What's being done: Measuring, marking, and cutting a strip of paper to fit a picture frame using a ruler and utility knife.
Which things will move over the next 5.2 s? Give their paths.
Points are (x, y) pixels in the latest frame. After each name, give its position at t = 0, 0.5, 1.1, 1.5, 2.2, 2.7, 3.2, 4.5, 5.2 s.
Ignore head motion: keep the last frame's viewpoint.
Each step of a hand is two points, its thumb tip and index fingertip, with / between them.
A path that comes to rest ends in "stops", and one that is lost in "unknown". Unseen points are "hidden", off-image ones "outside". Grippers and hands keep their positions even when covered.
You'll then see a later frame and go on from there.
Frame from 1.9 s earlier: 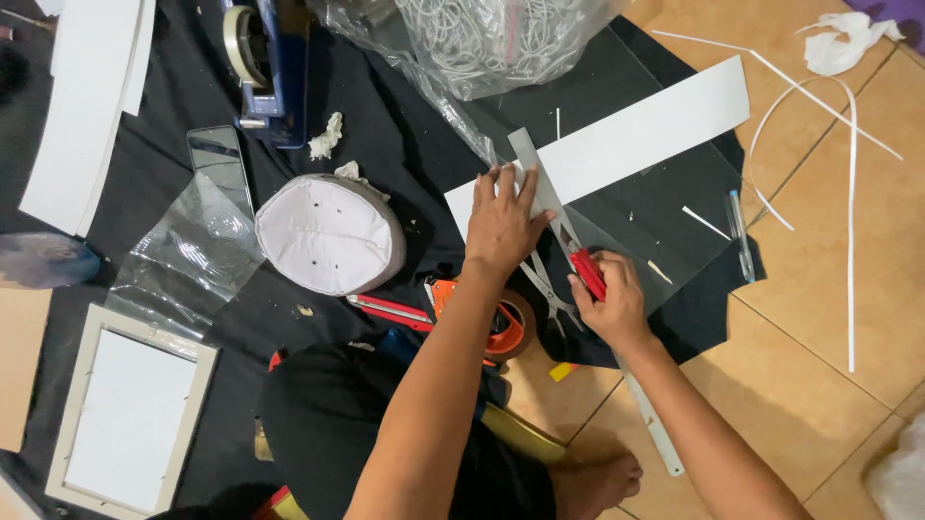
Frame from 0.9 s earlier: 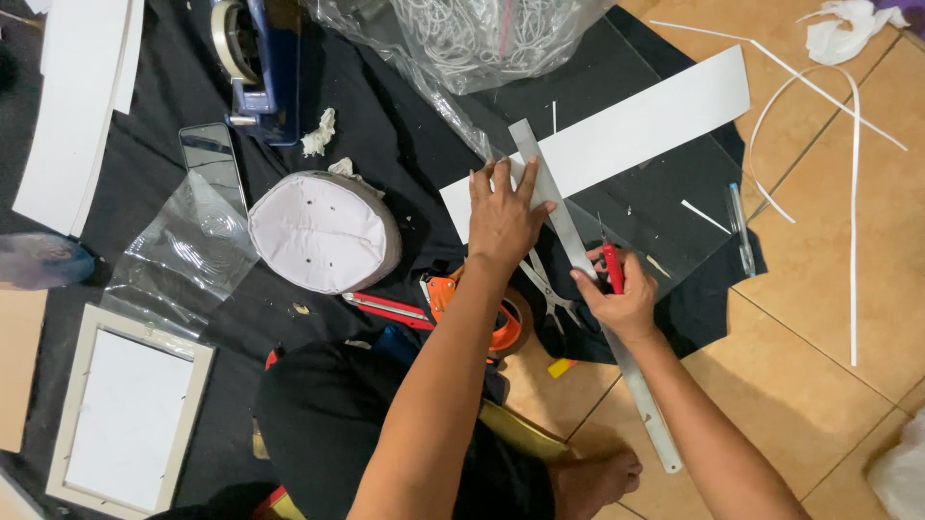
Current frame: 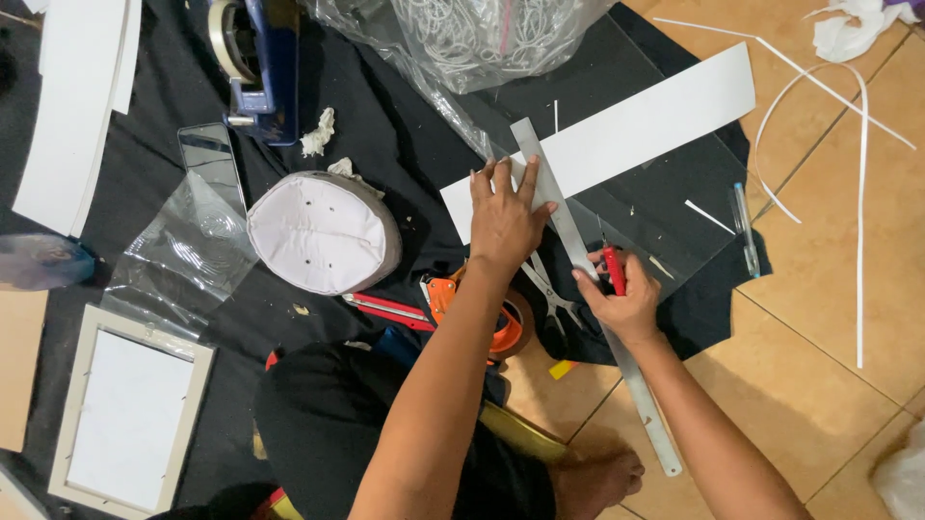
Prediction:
red utility knife: (614, 267) (616, 232) (569, 180) (569, 178) (585, 225) (623, 151) (590, 151) (578, 211) (613, 122)
long white paper strip: (603, 143) (601, 144) (601, 146) (601, 147) (599, 146) (601, 147) (595, 149) (595, 148) (648, 119)
right hand: (576, 270)/(595, 261) (602, 247)/(610, 234) (576, 199)/(568, 168) (576, 199)/(566, 169) (598, 250)/(585, 219) (582, 188)/(630, 162) (584, 158)/(596, 133) (593, 234)/(579, 204) (566, 151)/(626, 111)

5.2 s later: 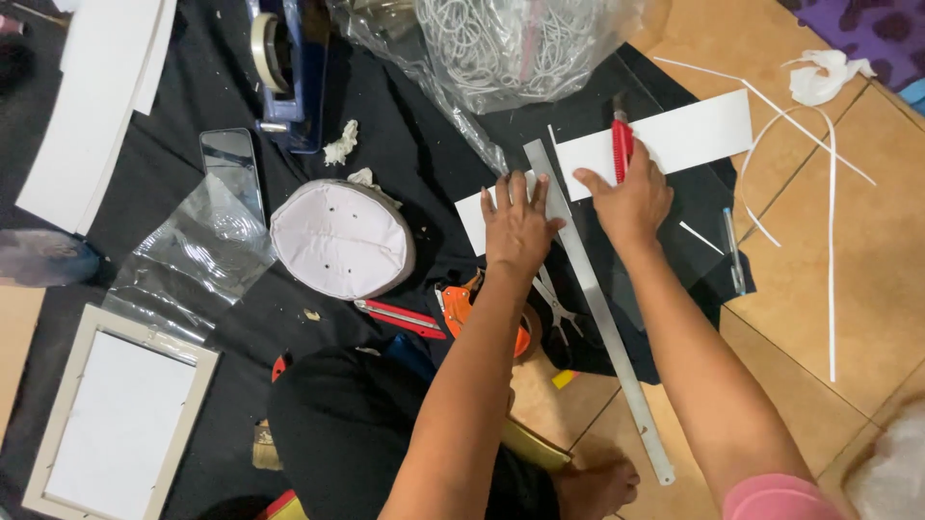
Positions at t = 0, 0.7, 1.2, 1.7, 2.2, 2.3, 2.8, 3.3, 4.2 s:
red utility knife: (622, 146) (610, 318) (695, 346) (625, 327) (612, 307) (610, 308) (603, 308) (603, 316) (608, 317)
long steel ruler: (600, 312) (595, 317) (664, 322) (609, 309) (603, 296) stops
long white paper strip: (655, 144) (726, 146) stops
small white paper rectangle: (509, 211) (520, 224) (557, 197) (562, 194) (581, 185) stops
left hand: (563, 219)/(542, 177) (510, 235)/(493, 211) (544, 214)/(532, 208) (558, 232)/(550, 198) (583, 225)/(566, 196) (577, 227)/(563, 196) (576, 229)/(565, 186) (579, 233)/(565, 189) (582, 234)/(568, 188)
right hand: (577, 170)/(633, 137) (588, 330)/(616, 326) (664, 352)/(681, 354) (601, 327)/(618, 337) (595, 307)/(617, 312) (594, 306)/(615, 310) (591, 310)/(609, 316) (593, 308)/(607, 320) (598, 306)/(609, 318)

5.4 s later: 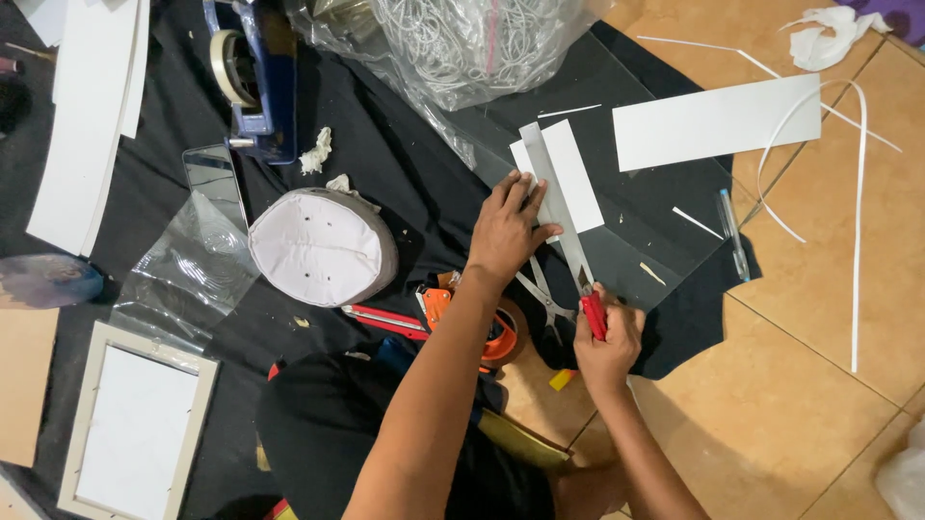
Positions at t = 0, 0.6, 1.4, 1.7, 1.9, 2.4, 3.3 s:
red utility knife: (593, 311) (592, 311) (598, 305) (600, 277) (593, 293) (598, 205) (574, 186)
left hand: (565, 227)/(546, 181) (563, 227)/(544, 180) (563, 228)/(543, 181) (562, 229)/(542, 183) (562, 230)/(543, 183) (561, 225)/(540, 190) (555, 203)/(551, 176)
right hand: (586, 303)/(594, 311) (584, 302)/(593, 307) (583, 300)/(599, 311) (573, 290)/(604, 289) (576, 289)/(597, 295) (588, 225)/(599, 181) (577, 206)/(571, 164)

